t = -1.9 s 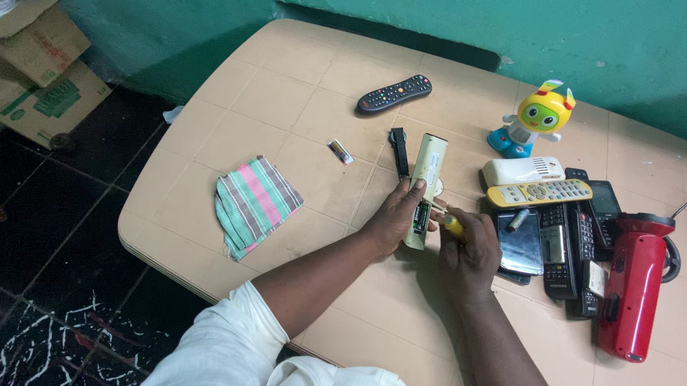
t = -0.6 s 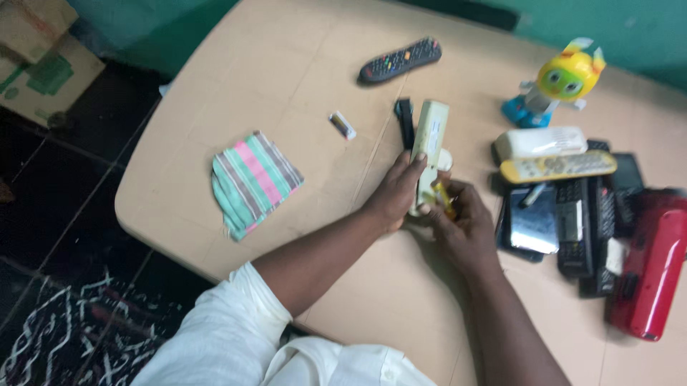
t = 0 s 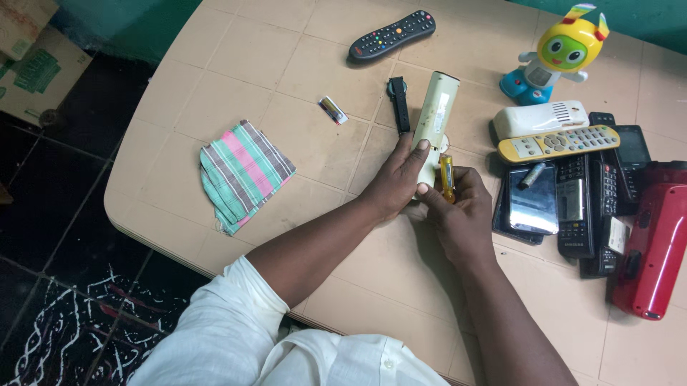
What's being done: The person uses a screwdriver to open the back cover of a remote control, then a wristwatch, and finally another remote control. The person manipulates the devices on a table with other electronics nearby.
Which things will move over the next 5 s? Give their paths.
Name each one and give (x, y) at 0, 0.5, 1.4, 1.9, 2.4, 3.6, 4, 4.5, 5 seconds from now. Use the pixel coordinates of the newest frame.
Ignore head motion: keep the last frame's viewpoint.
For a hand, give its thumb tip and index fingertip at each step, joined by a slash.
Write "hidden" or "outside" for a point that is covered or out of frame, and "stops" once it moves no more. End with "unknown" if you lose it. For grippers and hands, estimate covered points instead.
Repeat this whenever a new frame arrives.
black remote control with cream back: (434, 132) (421, 135) (432, 128) (429, 128) (423, 133) (427, 136) (428, 135) (415, 134) (420, 142)
yellow-handled screwdriver: (447, 180) (460, 174) (452, 182) (473, 180) (481, 187) (447, 191) (455, 189) (472, 182) (481, 185)
cream battery cover: (426, 174) (430, 164) (435, 162) (439, 161) (438, 166) (434, 169) (438, 168) stops
left hand: (424, 141)/(441, 140) (411, 134)/(432, 136) (417, 145)/(433, 132) (417, 144)/(430, 131) (416, 147)/(428, 141) (420, 150)/(439, 146) (424, 155)/(440, 148) (409, 144)/(429, 134) (412, 148)/(430, 135)
right hand: (422, 185)/(436, 177) (439, 184)/(440, 168) (440, 187)/(441, 185) (448, 177)/(449, 172) (456, 180)/(449, 183) (426, 192)/(443, 190) (431, 191)/(446, 187) (446, 182)/(458, 170) (457, 181)/(461, 177)

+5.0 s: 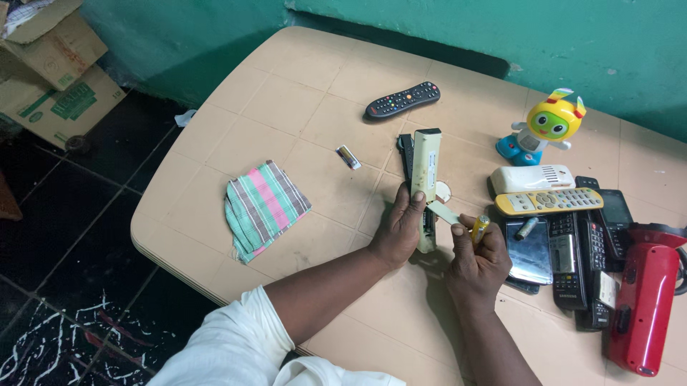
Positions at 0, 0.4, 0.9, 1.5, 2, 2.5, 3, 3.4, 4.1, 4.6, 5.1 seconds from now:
black remote control with cream back: (425, 189) (422, 188) (430, 193) (430, 192) (435, 194) (432, 185) (442, 183) (456, 193) (456, 197) (456, 197) (463, 199)
yellow-handled screwdriver: (479, 231) (456, 234) (445, 228) (448, 220) (448, 221) (467, 223) (506, 226) (480, 220) stops
cream battery cover: (443, 213) (435, 214) (431, 226) (429, 218) (429, 221) hidden hidden hidden hidden hidden hidden
left hand: (419, 194)/(434, 184) (418, 193)/(432, 189) (431, 199)/(438, 195) (424, 192)/(438, 188) (430, 196)/(443, 191) (438, 197)/(447, 190) (421, 183)/(441, 200) (434, 195)/(452, 214) (435, 198)/(451, 216) (434, 216)/(452, 215) (437, 219)/(449, 220)
right hand: (457, 226)/(461, 223) (436, 234)/(446, 231) (431, 230)/(439, 228) (440, 224)/(433, 233) (430, 226)/(430, 227) (451, 223)/(445, 216) (501, 213)/(490, 215) (462, 216)/(455, 215) (457, 220)/(456, 218) (458, 222)/(458, 217) (460, 223)/(462, 219)

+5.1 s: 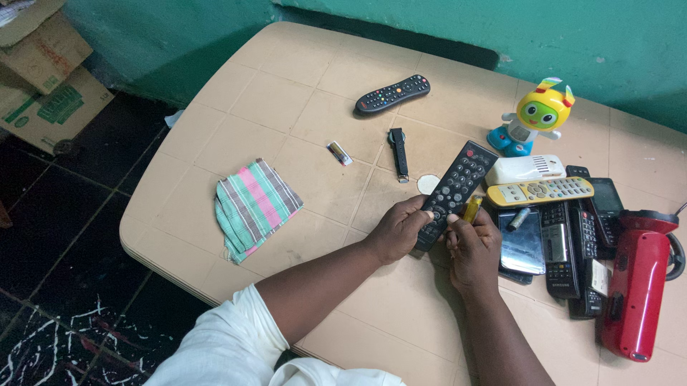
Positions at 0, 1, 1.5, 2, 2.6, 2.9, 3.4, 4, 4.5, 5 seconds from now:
black remote control with cream back: (454, 193) (452, 196) (454, 199) (453, 202) (454, 205) (461, 205) (461, 208) (462, 209) (463, 210) (467, 212)
yellow-handled screwdriver: (471, 211) (473, 213) (468, 214) (469, 214) (474, 214) (477, 214) (483, 217) (491, 211) (490, 213) (492, 218)
left hand: (429, 214)/(441, 215) (432, 206)/(445, 212) (433, 209)/(439, 210) (438, 210)/(448, 208) (439, 214)/(447, 203) (445, 221)/(448, 204) (448, 224)/(447, 209) (451, 226)/(448, 207) (450, 227)/(448, 208) (452, 231)/(449, 210)
right hand: (452, 217)/(454, 213) (449, 217)/(451, 214) (449, 214)/(449, 219) (455, 214)/(452, 219) (456, 215)/(458, 221) (456, 212)/(459, 214) (462, 213)/(462, 214) (473, 214)/(476, 225) (472, 210)/(470, 217) (471, 208)/(467, 218)

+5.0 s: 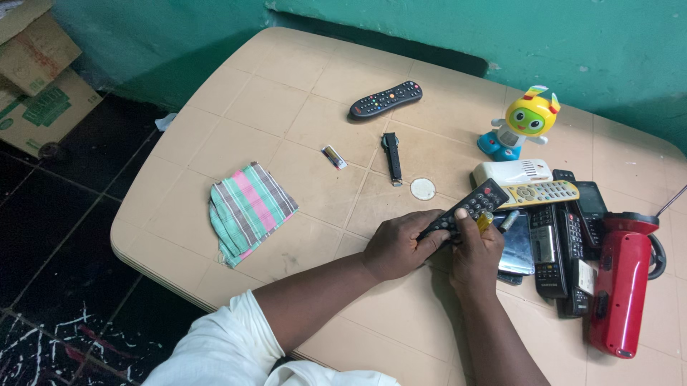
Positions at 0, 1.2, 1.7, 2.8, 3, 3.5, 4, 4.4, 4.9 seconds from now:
black remote control with cream back: (459, 216) (455, 217) (459, 220) (438, 187) (478, 188) (569, 200) (561, 212) stops
yellow-handled screwdriver: (483, 222) (497, 223) (496, 220) (448, 218) (486, 223) (581, 223) (438, 229) (424, 228) (439, 228)
black-strap wristwatch: (392, 157) (392, 157) (392, 157) (392, 157) (392, 157) (392, 157) (406, 155) (423, 172) (442, 264)
left hand: (446, 234)/(442, 214) (448, 248)/(438, 215) (448, 252)/(440, 214) (423, 225)/(419, 179) (450, 250)/(448, 196) (417, 206)/(418, 169) (412, 202)/(401, 172) (403, 192)/(401, 178) (428, 242)/(431, 233)
right hand: (463, 212)/(460, 222) (472, 216)/(473, 228) (474, 218)/(473, 221) (414, 229)/(448, 187) (452, 234)/(490, 207) (546, 209)/(577, 205) (430, 232)/(435, 215) (416, 232)/(416, 228) (433, 233)/(437, 215)

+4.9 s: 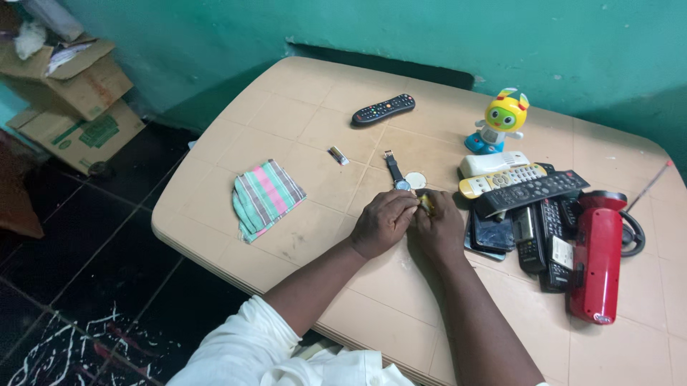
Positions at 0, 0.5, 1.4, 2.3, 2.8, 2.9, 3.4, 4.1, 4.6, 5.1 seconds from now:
yellow-handled screwdriver: (425, 203) (466, 200) (443, 209) (456, 210) (449, 211) (445, 209) (441, 214) (438, 213) (438, 213) (447, 212)
black-strap wristwatch: (401, 184) (407, 186) (400, 182) (388, 218) (389, 203) (392, 201) (389, 200) (394, 203) (396, 205) (393, 215)
left hand: (412, 210)/(415, 201) (393, 199)/(405, 166) (398, 195)/(397, 188) (389, 225)/(389, 195) (399, 203)/(398, 179) (400, 203)/(403, 180) (394, 201)/(402, 180) (394, 202)/(403, 182) (398, 200)/(409, 184) (400, 203)/(414, 192)
right hand: (420, 207)/(423, 192) (456, 188)/(450, 192) (459, 189)/(439, 198) (484, 200)/(455, 198) (441, 203)/(447, 201) (437, 202)/(442, 200) (433, 204)/(435, 205) (427, 203)/(431, 211) (426, 205)/(432, 213) (437, 201)/(437, 211)

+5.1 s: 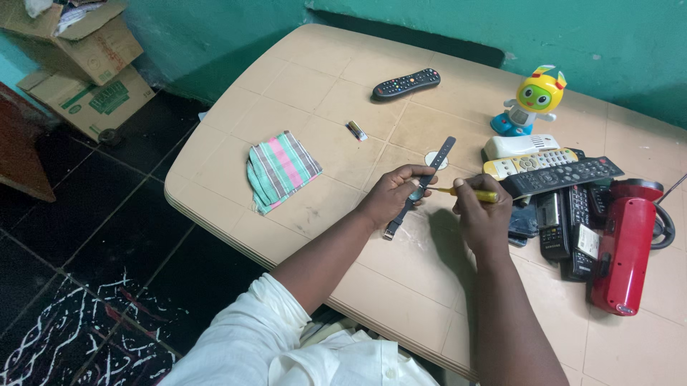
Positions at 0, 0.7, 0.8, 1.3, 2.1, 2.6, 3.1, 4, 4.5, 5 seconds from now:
yellow-handled screwdriver: (468, 193) (472, 191) (470, 193) (469, 195) (456, 196) (455, 194) (467, 189) (470, 190) (457, 198) (454, 201)
black-strap wristwatch: (416, 192) (417, 195) (414, 191) (413, 188) (413, 191) (413, 193) (414, 193) (411, 175) stops
left hand: (417, 184)/(432, 172) (418, 186)/(435, 176) (414, 183)/(429, 170) (412, 178)/(424, 167) (412, 181)/(427, 167) (417, 178)/(431, 173) (416, 182)/(430, 175) (404, 168)/(410, 152) (406, 187)/(406, 153) (407, 175)/(414, 159)
right hand: (458, 181)/(458, 192) (467, 175)/(467, 190) (469, 174)/(465, 193) (465, 177)/(462, 197) (442, 186)/(450, 195) (438, 184)/(446, 193) (453, 176)/(457, 188) (466, 179)/(462, 180) (446, 187)/(442, 188) (443, 192)/(441, 196)

